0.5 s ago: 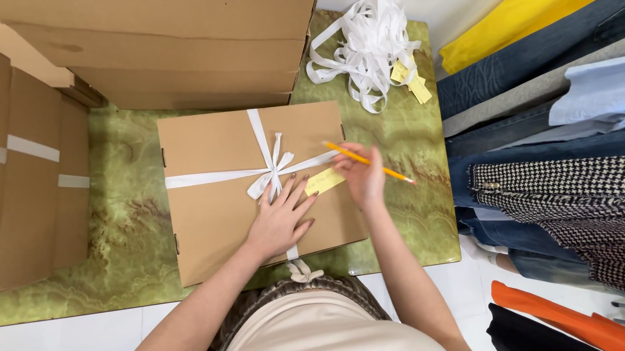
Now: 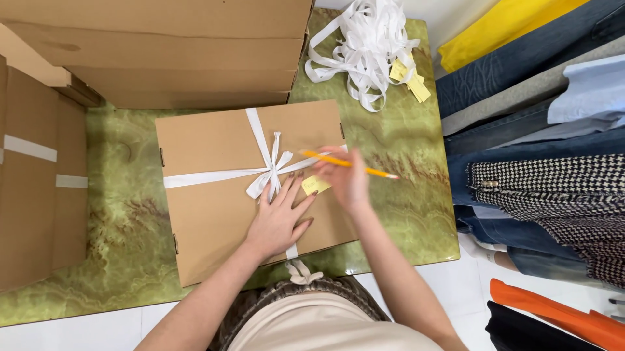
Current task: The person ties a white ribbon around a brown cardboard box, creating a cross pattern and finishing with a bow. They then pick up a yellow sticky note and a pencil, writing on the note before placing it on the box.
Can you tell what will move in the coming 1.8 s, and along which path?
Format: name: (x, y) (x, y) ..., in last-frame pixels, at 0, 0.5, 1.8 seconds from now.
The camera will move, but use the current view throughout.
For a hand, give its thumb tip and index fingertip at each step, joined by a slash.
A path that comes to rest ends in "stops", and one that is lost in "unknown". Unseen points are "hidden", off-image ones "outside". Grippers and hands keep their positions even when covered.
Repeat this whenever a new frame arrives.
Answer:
yellow pencil: (349, 165) (342, 170) (387, 157)
right hand: (356, 148)/(322, 148) (347, 151)/(313, 155) (397, 142)/(366, 139)

